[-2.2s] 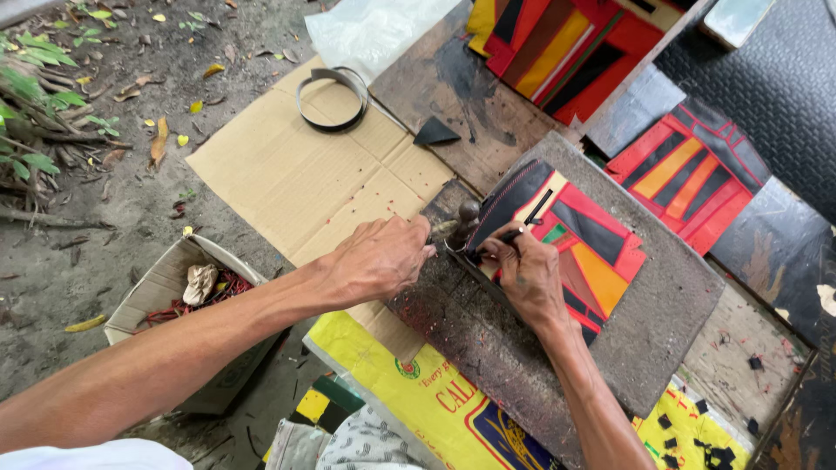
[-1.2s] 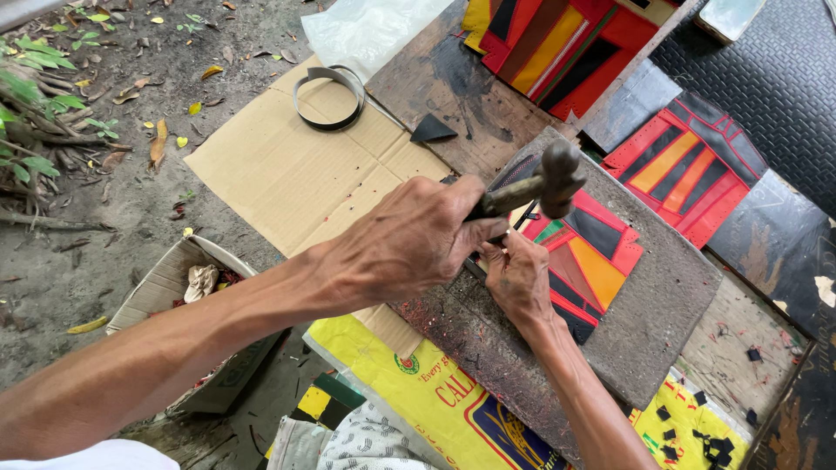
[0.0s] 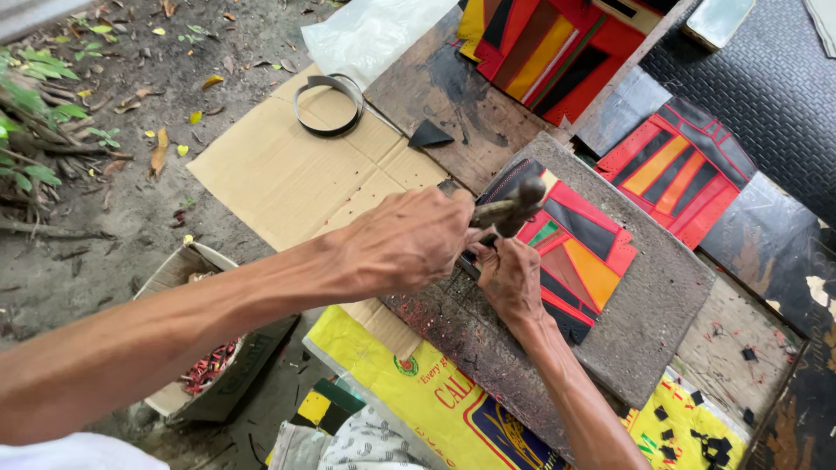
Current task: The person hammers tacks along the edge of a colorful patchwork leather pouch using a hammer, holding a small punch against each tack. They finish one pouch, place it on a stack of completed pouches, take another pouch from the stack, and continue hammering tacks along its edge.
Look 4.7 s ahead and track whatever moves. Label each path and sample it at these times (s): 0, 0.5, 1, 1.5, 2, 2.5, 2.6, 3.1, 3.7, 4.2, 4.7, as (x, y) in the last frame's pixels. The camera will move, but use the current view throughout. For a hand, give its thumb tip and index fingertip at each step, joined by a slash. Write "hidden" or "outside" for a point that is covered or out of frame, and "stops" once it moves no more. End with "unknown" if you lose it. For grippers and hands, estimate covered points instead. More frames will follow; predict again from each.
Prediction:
ball-peen hammer: (491, 214) (548, 146) (450, 220) (444, 229) (445, 228) (512, 172) (491, 221) (503, 191) (453, 228) (449, 236) (449, 234)
small metal punch: (487, 240) (488, 240) (487, 234) (498, 237) (496, 239) (493, 241) (489, 245) (490, 243) (494, 244) (512, 251) (506, 251)
left hand: (483, 232)/(451, 226) (521, 188)/(490, 186) (435, 239)/(412, 236) (426, 252)/(407, 244) (426, 253)/(407, 244) (496, 213)/(468, 209) (494, 243)/(460, 225) (487, 219)/(456, 219) (440, 248)/(415, 245) (431, 261)/(411, 253) (432, 258)/(413, 249)
right hand: (479, 242)/(480, 244) (477, 241)/(485, 245) (480, 243)/(482, 240) (492, 237)/(489, 243) (486, 241)/(484, 242) (482, 244)/(487, 247) (481, 243)/(487, 249) (477, 246)/(487, 247) (485, 247)/(488, 246) (507, 250)/(504, 253) (496, 251)/(498, 252)

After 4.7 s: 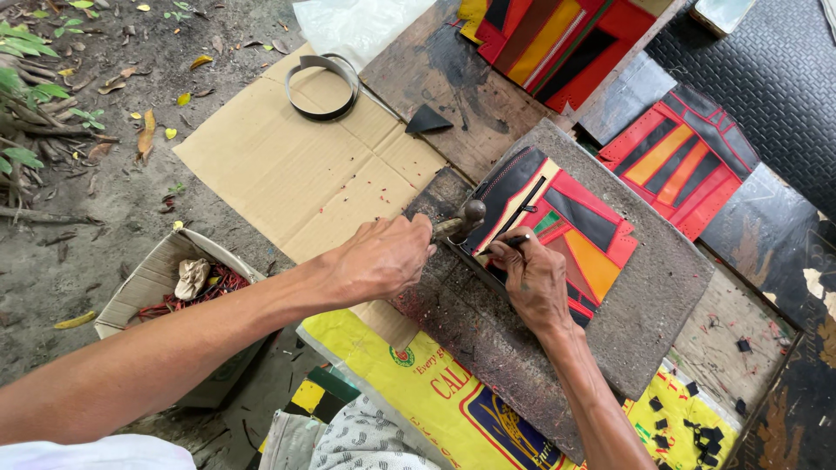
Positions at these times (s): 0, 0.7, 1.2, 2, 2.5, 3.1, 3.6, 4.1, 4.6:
ball-peen hammer: (449, 225) (525, 197) (528, 214) (452, 233) (454, 232) (552, 202) (599, 154) (465, 180) (434, 158)
small metal punch: (508, 243) (501, 243) (504, 244) (513, 244) (506, 251) (511, 251) (528, 250) (546, 249) (618, 286)
patchwork leather pouch with cream zipper strip and green triangle: (553, 231) (553, 231) (553, 231) (553, 231) (553, 231) (553, 231) (553, 231) (554, 231) (529, 224)
left hand: (431, 250)/(412, 240) (503, 235)/(470, 227) (519, 243)/(487, 229) (438, 257)/(417, 245) (440, 255)/(416, 246) (520, 241)/(483, 230) (576, 220)/(548, 187) (470, 222)/(446, 207) (458, 210)/(428, 180)
right hand: (498, 243)/(500, 244) (490, 247)/(491, 244) (493, 251)/(497, 249) (504, 247)/(505, 251) (495, 251)/(501, 251) (500, 256)/(502, 250) (505, 254)/(506, 249) (547, 245)/(544, 257) (620, 273)/(611, 280)

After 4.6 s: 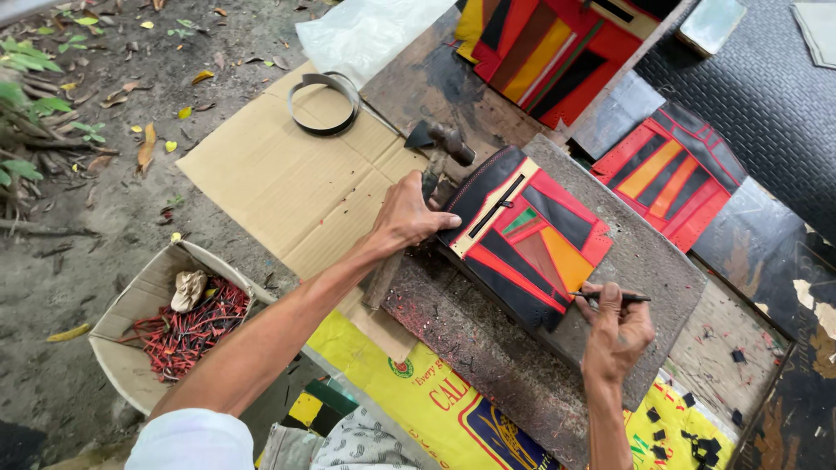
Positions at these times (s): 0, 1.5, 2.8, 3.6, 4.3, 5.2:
ball-peen hammer: (432, 172) (440, 176) (513, 194) (520, 181) (436, 235) (456, 231)
small metal punch: (611, 296) (494, 247) (487, 250) (490, 245) (501, 253) (493, 250)
left hand: (456, 223)/(427, 194) (454, 222)/(423, 200) (487, 239)/(455, 227) (492, 228)/(473, 211) (417, 263)/(397, 254) (444, 251)/(420, 241)
right hand: (613, 284)/(605, 291) (484, 244)/(483, 245) (477, 248)/(484, 248) (476, 249)/(482, 248) (492, 252)/(492, 256) (477, 256)/(487, 255)

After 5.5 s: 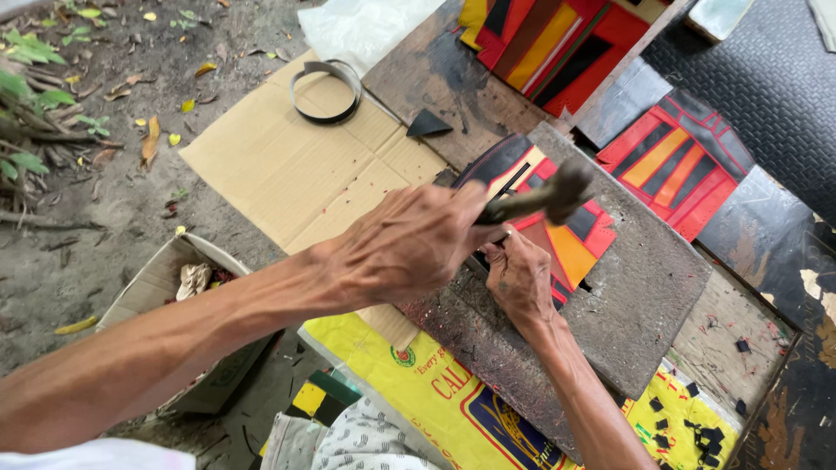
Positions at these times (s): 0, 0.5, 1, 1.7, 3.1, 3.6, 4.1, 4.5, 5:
ball-peen hammer: (517, 205) (535, 175) (561, 141) (451, 226) (517, 199) (591, 159) (475, 221) (475, 241) (481, 189)
small metal punch: (498, 239) (499, 237) (501, 237) (512, 244) (507, 239) (507, 242) (518, 243) (617, 279) (564, 235)
left hand: (494, 227)/(466, 218) (504, 219)/(472, 210) (563, 177)/(530, 170) (429, 250)/(406, 244) (505, 224)/(469, 214) (555, 195)/(524, 188) (459, 245)/(427, 235) (449, 257)/(432, 248) (461, 219)/(443, 212)
right hand: (490, 239)/(493, 236) (486, 238)/(490, 235) (489, 239)/(492, 238) (503, 238)/(503, 244) (490, 241)/(498, 245) (496, 244)/(504, 246) (506, 238)/(509, 240) (621, 266)/(614, 274) (567, 225)/(556, 234)

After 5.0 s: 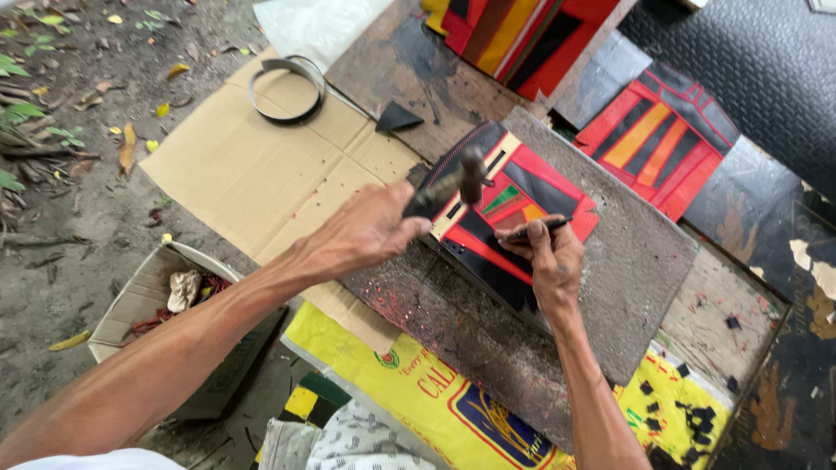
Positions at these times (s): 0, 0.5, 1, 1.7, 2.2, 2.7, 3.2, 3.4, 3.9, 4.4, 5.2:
ball-peen hammer: (439, 191) (406, 125) (404, 132) (412, 125) (462, 162) (458, 168) (459, 170) (459, 173) (435, 145) (394, 211) (459, 177)
small metal punch: (533, 231) (588, 190) (574, 161) (576, 163) (573, 162) (467, 236) (479, 229) (469, 235) (461, 232) (462, 235) (454, 234)
patchwork leather pouch with cream zipper strip and green triangle: (512, 214) (496, 196) (492, 194) (493, 191) (489, 194) (484, 196) (479, 198) (478, 198) (489, 209) stops
left hand: (419, 224)/(402, 218) (426, 184)/(395, 157) (425, 184)/(392, 164) (436, 182)/(398, 144) (439, 213)/(426, 185) (438, 217)/(423, 187) (437, 224)/(426, 185) (438, 220)/(423, 185) (427, 176)/(401, 176) (381, 238)/(355, 231) (416, 230)/(386, 222)
right hand: (535, 221)/(525, 230) (575, 191)/(575, 174) (541, 181)/(569, 166) (541, 177)/(568, 165) (538, 177)/(565, 165) (466, 231)/(463, 234) (477, 221)/(474, 224) (462, 231)/(462, 229) (453, 229)/(453, 232) (452, 233)/(453, 235) (441, 242)/(449, 238)

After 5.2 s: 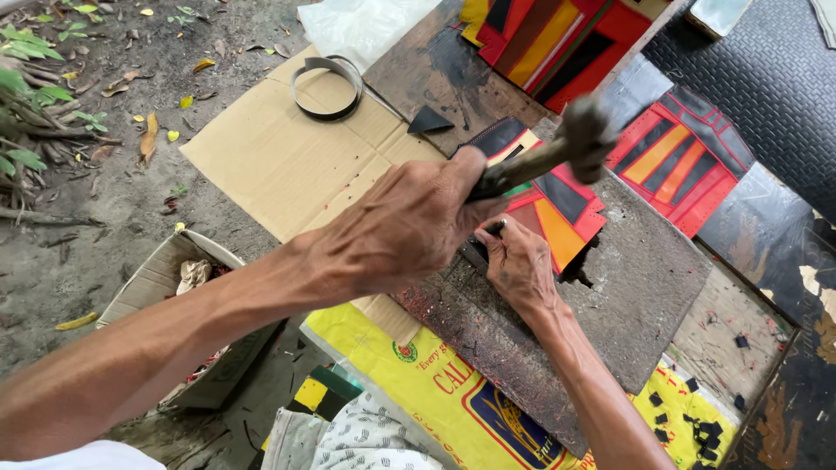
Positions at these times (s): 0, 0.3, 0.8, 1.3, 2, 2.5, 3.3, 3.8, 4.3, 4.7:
ball-peen hammer: (525, 166) (502, 183) (459, 208) (450, 222) (452, 221) (521, 180) (622, 128) (463, 229) (467, 231) (463, 206)
small metal punch: (494, 227) (495, 228) (497, 231) (517, 237) (505, 238) (509, 239) (513, 238) (511, 235) (518, 248) (516, 249)
left hand: (481, 211)/(452, 204) (485, 212)/(453, 201) (434, 238)/(404, 232) (427, 265)/(430, 233) (435, 244)/(410, 236) (493, 216)/(463, 205) (561, 198)/(533, 177) (445, 251)/(419, 243) (440, 249)/(424, 244) (444, 237)/(414, 225)
right hand: (481, 234)/(488, 231) (482, 231)/(490, 230) (484, 236)/(492, 233) (511, 234)/(507, 238) (495, 240)/(500, 239) (493, 240)/(499, 240) (500, 242)/(502, 231) (499, 242)/(506, 239) (514, 247)/(510, 247) (513, 247)/(511, 247)

